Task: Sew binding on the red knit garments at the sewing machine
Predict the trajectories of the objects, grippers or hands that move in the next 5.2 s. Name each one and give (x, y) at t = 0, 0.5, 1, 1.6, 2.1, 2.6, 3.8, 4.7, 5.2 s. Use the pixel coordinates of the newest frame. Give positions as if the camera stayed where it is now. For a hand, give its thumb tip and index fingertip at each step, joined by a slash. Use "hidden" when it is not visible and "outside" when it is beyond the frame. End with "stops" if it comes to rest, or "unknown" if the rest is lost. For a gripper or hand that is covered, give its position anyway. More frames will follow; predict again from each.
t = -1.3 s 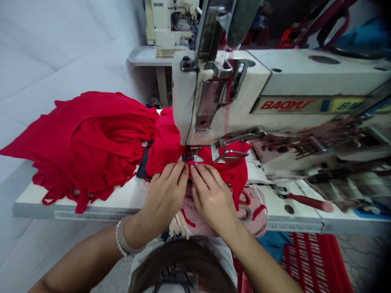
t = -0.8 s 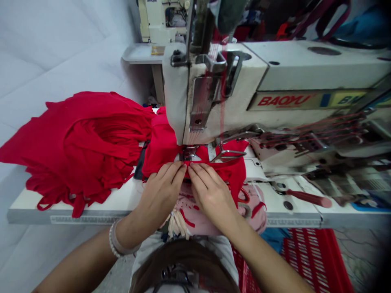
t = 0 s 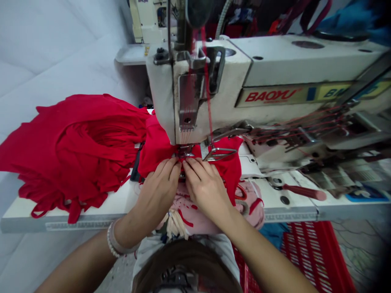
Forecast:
red knit garment: (166, 151) (167, 149) (168, 149) (163, 147) (181, 163) (175, 165) (178, 159) (174, 154) (173, 150)
left hand: (172, 176)/(180, 164) (173, 172)/(180, 162) (171, 173)/(181, 163) (141, 171)/(136, 177) (177, 161)/(181, 161) (172, 179)/(181, 165) (174, 179)/(183, 166) (173, 175)/(181, 165) (171, 172)/(180, 162)
right hand: (188, 175)/(183, 162) (188, 167)/(180, 161) (189, 171)/(181, 162) (239, 176)/(250, 187) (189, 179)/(182, 172) (194, 178)/(189, 169) (191, 180)/(185, 171) (188, 169)/(182, 165) (191, 168)/(184, 164)

